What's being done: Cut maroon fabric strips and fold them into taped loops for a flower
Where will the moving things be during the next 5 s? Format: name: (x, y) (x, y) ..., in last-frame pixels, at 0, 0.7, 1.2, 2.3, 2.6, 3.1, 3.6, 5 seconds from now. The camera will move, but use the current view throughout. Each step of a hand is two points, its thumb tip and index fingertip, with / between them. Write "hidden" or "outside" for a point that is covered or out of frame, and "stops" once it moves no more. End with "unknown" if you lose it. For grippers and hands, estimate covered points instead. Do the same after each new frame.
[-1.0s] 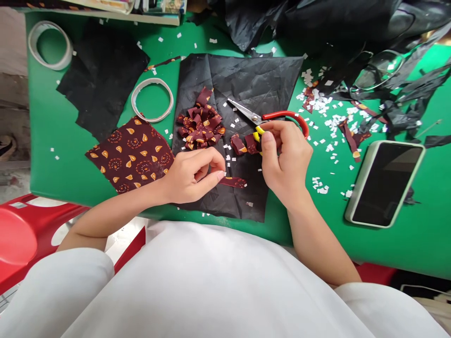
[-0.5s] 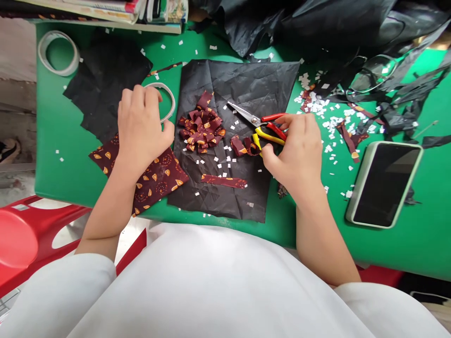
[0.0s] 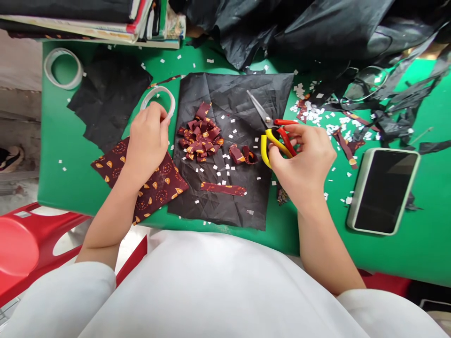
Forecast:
white tape roll: (158, 106) (198, 112) (208, 125) (204, 125) (204, 125) (204, 125) (171, 105) (157, 123)
red and yellow scissors: (273, 128) (254, 157) (244, 160) (240, 158) (240, 159) (240, 159) (257, 142) (270, 132)
left hand: (172, 119)/(170, 120) (191, 138)/(193, 129) (201, 155)/(204, 141) (200, 150)/(206, 139) (200, 151)/(205, 141) (200, 150)/(206, 147) (182, 131)/(191, 123) (196, 151)/(207, 145)
right hand: (273, 146)/(279, 132) (243, 168)/(259, 157) (233, 170)/(248, 159) (233, 171)/(250, 159) (235, 169)/(251, 159) (235, 170)/(252, 160) (250, 152)/(261, 147) (225, 177)/(225, 170)

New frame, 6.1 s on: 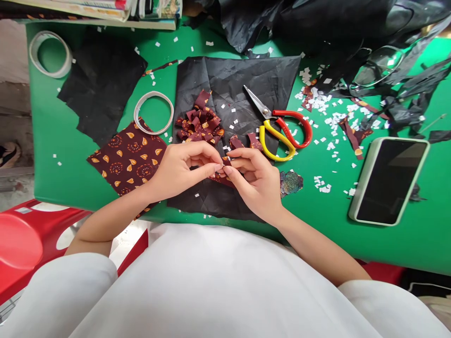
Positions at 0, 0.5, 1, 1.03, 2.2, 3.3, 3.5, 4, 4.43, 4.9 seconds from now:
left hand: (219, 165)/(220, 165) (219, 167)/(221, 166) (216, 166)/(219, 167) (216, 165)/(219, 167) (217, 168)/(217, 173) (220, 175)/(217, 180) (220, 174)/(217, 180) (222, 171)/(217, 178) (219, 172)/(219, 173) (221, 173)/(224, 176)
right hand: (224, 168)/(228, 158) (225, 169)/(220, 164) (222, 169)/(217, 166) (222, 169)/(217, 166) (226, 172)/(222, 175) (227, 173)/(226, 182) (228, 173)/(225, 182) (227, 173)/(226, 179) (229, 170)/(230, 178) (229, 173)/(229, 181)

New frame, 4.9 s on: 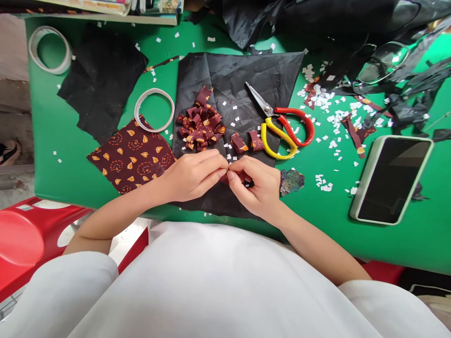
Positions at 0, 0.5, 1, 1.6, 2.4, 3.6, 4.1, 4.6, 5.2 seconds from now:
maroon fabric strip: (228, 175) (227, 175) (228, 175) (227, 175) (231, 174) (234, 172) (236, 168) (229, 173) (225, 174)
left hand: (223, 170)/(225, 174) (225, 172)/(224, 178) (222, 172)/(220, 180) (217, 173)/(219, 180) (228, 176)/(225, 179) (224, 178)/(221, 179) (229, 188)/(232, 190) (229, 172)/(226, 174) (229, 170)/(221, 173)
right hand: (230, 171)/(231, 179) (230, 172)/(230, 182) (227, 175)/(228, 186) (227, 176)/(228, 186) (230, 174)/(232, 183) (242, 155)/(243, 158) (239, 155)/(242, 160) (236, 166)/(231, 168) (233, 170)/(223, 169)

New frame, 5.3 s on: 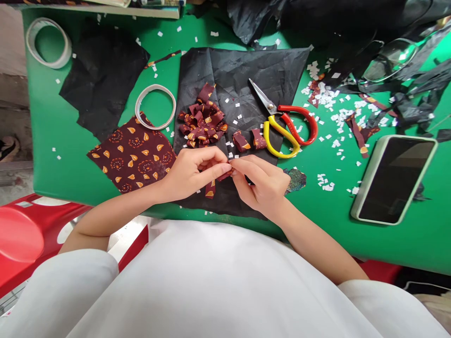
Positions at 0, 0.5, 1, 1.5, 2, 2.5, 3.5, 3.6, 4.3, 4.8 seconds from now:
white tape roll: (156, 107) (156, 107) (156, 107) (156, 107) (156, 107) (158, 105) (166, 89) (172, 80) (200, 92) (210, 105)
red and yellow scissors: (280, 115) (280, 115) (280, 115) (280, 115) (280, 115) (280, 115) (290, 106) (291, 106) (255, 147) (247, 147)
maroon fabric strip: (227, 173) (228, 175) (227, 180) (238, 171) (235, 157) stops
left hand: (232, 168)/(223, 172) (237, 172)/(219, 175) (236, 176)/(221, 173) (227, 162)/(218, 165) (211, 140)/(206, 144) (180, 118)/(174, 113) (169, 104)/(173, 93) (171, 103)/(175, 90) (192, 126)/(196, 112) (201, 137)/(209, 133)
right hand: (235, 169)/(226, 168) (231, 174)/(226, 175) (230, 172)/(227, 179) (240, 159)/(239, 169) (230, 159)/(235, 159) (269, 137)/(260, 134) (284, 128)/(291, 117) (281, 129)/(290, 117) (243, 152)/(263, 140) (238, 155)/(254, 142)

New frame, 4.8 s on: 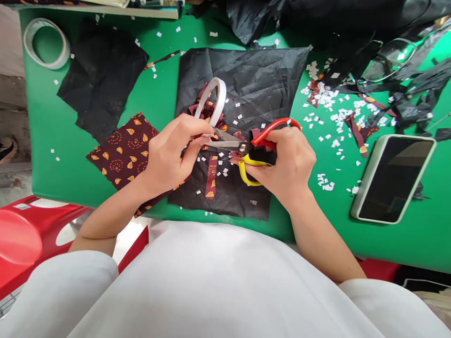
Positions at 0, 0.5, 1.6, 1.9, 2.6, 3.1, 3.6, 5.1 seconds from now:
white tape roll: (210, 105) (210, 107) (210, 103) (178, 84) (151, 103) stops
red and yellow scissors: (247, 147) (249, 146) (248, 147) (264, 138) (279, 112) (277, 113) (280, 117) (280, 117)
maroon fabric strip: (211, 177) (211, 177) (211, 177) (211, 177) (212, 178) (212, 180) (231, 172) (237, 171)
left hand: (201, 138)/(209, 134) (203, 137)/(210, 126) (203, 137)/(210, 135) (186, 116)/(190, 109) (213, 163)/(219, 153) (213, 164)/(220, 160) (225, 170)/(226, 156) (221, 158)/(222, 158)
right hand: (238, 155)/(254, 142) (245, 149)/(257, 149) (255, 147)/(261, 151) (259, 141)/(269, 142) (275, 129)/(284, 121) (275, 129)/(283, 118) (219, 177)/(229, 163) (236, 165)/(236, 165)

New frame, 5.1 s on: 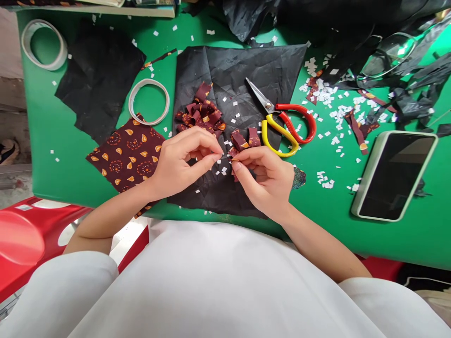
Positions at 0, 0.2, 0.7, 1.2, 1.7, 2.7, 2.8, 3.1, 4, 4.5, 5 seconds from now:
maroon fabric strip: (235, 169) (233, 169) (230, 167) (229, 166) (227, 172) (224, 181) (224, 181) (224, 183) (226, 179) stops
left hand: (218, 156)/(219, 156) (222, 164)/(226, 165) (225, 163)/(225, 161) (225, 164)/(222, 162) (227, 164)/(221, 159) (220, 168)/(222, 174) (221, 168)/(222, 175) (221, 169)/(221, 177) (220, 169)/(221, 176) (218, 170)/(222, 173) (223, 171)/(224, 171)
right hand: (233, 164)/(234, 163) (232, 163)/(232, 163) (231, 164)/(226, 162) (230, 164)/(223, 165) (228, 166)/(223, 166) (228, 169)/(230, 178) (229, 168)/(232, 181) (227, 170)/(232, 182) (228, 171)/(228, 180) (231, 169)/(230, 178) (232, 170)/(230, 180)

